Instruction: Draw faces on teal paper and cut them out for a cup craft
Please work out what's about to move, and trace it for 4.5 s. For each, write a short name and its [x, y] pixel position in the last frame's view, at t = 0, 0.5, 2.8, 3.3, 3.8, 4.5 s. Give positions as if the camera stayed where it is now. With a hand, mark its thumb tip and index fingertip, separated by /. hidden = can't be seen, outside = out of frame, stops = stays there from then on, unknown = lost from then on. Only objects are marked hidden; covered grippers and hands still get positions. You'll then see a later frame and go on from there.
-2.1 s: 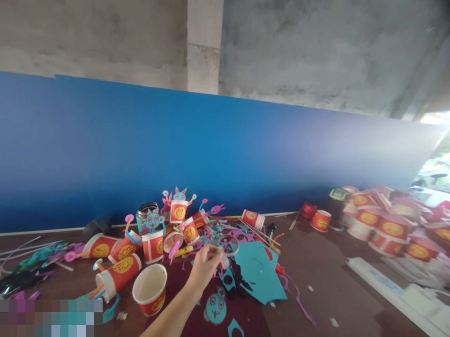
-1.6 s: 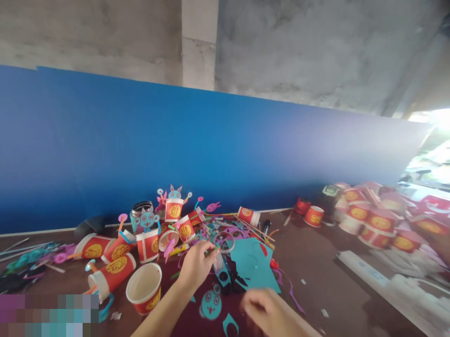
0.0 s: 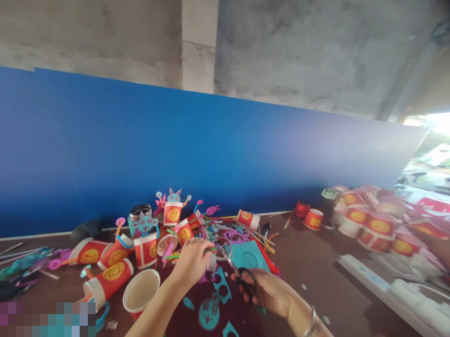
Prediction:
black-handled scissors: [240, 275] [243, 268] hidden [237, 262] stops
right hand: [240, 274]/[239, 280] [242, 263]/[237, 263] unknown

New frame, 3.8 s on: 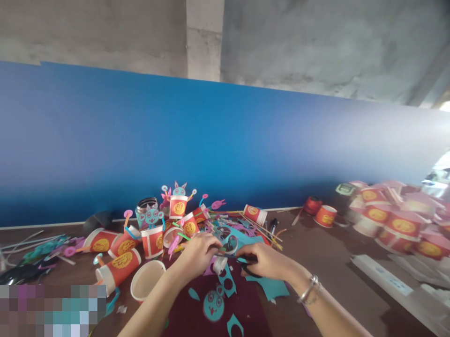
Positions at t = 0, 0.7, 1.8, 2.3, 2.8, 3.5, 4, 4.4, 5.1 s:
black-handled scissors: [243, 257] [244, 257] hidden [239, 271] [239, 271] [239, 271] [239, 271] [231, 261] [250, 258]
orange and green straw bundle: [197, 243] [198, 242] [213, 229] [217, 259] [233, 239] [226, 253] [222, 252] [209, 235] [206, 231]
small roll of clear tape: [219, 264] [220, 264] [233, 286] [207, 273] stops
left hand: [216, 247]/[223, 251] [217, 248]/[223, 250] [222, 232]/[225, 235] [219, 230]/[231, 244] [260, 312]/[255, 310] [233, 244]/[230, 250] [228, 242]/[227, 252] [213, 229]/[210, 229] [211, 230]/[210, 229]

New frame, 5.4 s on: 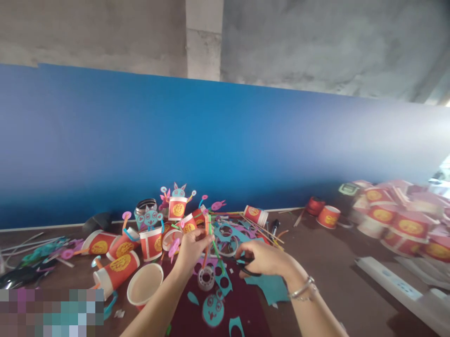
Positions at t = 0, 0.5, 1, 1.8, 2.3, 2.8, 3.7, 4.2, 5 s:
black-handled scissors: [243, 263] [244, 267] [248, 270] [247, 269] [234, 270] [234, 270] [231, 270] [230, 266] [227, 270]
right hand: [243, 280]/[238, 263] [243, 285]/[239, 273] [250, 287]/[244, 273] [245, 286]/[240, 273] [232, 289]/[229, 278] [233, 286]/[231, 278] [228, 287]/[227, 278] [229, 282]/[231, 278] [221, 286]/[223, 276]

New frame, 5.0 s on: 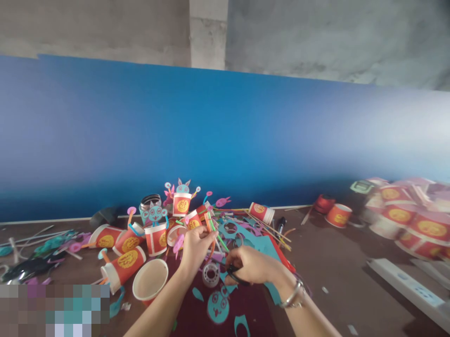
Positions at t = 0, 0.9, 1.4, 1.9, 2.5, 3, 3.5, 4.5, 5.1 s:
black-handled scissors: [233, 271] [245, 259] [247, 275] stops
orange and green straw bundle: [213, 232] [209, 229] [207, 218] [214, 230] [228, 240] [230, 238] [224, 247] [237, 282] [226, 246]
red paper cup with white inside: [150, 282] [150, 282] [150, 282] [150, 282] [155, 279] [192, 274] [192, 282] [201, 286] [201, 286]
left hand: [218, 231]/[216, 237] [213, 226]/[210, 232] [209, 213]/[207, 223] [220, 227]/[218, 229] [172, 269]/[155, 237] [195, 286]/[186, 238] [198, 291]/[194, 244] [220, 264]/[223, 269] [213, 239]/[214, 233]
right hand: [226, 284]/[228, 273] [245, 268]/[245, 254] [185, 323]/[188, 327] [229, 248]/[224, 248] [230, 224]/[228, 227] [234, 221]/[230, 222] [227, 228]/[223, 229] unknown

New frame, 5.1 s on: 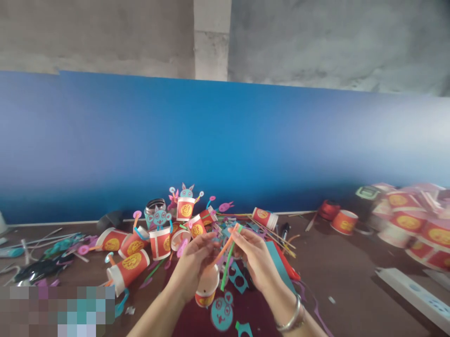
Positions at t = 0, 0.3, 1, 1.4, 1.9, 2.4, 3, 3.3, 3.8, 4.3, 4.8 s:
orange and green straw bundle: [229, 251] [220, 247] [222, 250] [216, 241] [225, 252] [224, 241] [227, 241] [229, 246] [230, 245] [223, 258] [227, 255]
red paper cup with white inside: [206, 286] [206, 286] [206, 286] [206, 286] [206, 286] [206, 286] [206, 286] [206, 286] [206, 276] [214, 271] [213, 268]
left hand: [217, 244]/[218, 237] [225, 249]/[226, 242] [230, 257]/[228, 264] [216, 241]/[216, 251] [231, 270]/[229, 278] [226, 248]/[230, 266] [229, 255]/[230, 274] [231, 260]/[230, 277] [206, 300]/[205, 246] [206, 287]/[217, 252] [207, 284]/[216, 248]
right hand: [232, 233]/[227, 232] [231, 235]/[226, 234] [222, 249]/[224, 265] [227, 258]/[228, 263] [225, 251]/[229, 253] [225, 241]/[223, 245] [228, 237]/[224, 239] [222, 250]/[221, 255] [229, 238]/[225, 241] [217, 259]/[211, 262] [221, 256]/[215, 259]

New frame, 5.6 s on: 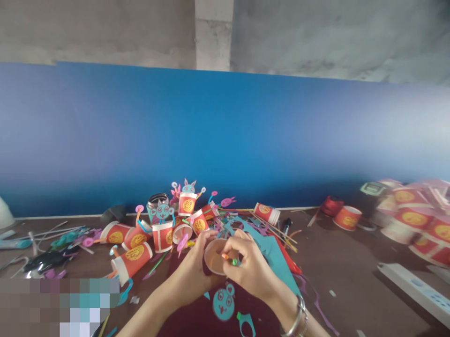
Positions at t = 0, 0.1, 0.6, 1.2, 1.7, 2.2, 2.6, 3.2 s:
orange and green straw bundle: [229, 258] [231, 256] [235, 260] [237, 258] [220, 246] [225, 247] [214, 241] [213, 237]
red paper cup with white inside: [217, 258] [218, 258] [220, 260] [219, 264] [216, 249] [222, 253] [211, 246] [210, 245]
left hand: [225, 277]/[219, 237] [226, 277]/[219, 235] [229, 279]/[221, 236] [233, 287]/[230, 240] [227, 266]/[207, 221] [217, 264]/[217, 230] [210, 251]/[200, 223] [212, 251]/[201, 225]
right hand: [227, 258]/[226, 261] [228, 257]/[223, 257] [223, 259]/[222, 267] [216, 258]/[217, 269] [229, 248]/[227, 230] [231, 246]/[230, 245] [220, 264]/[221, 275] [225, 248]/[226, 244]

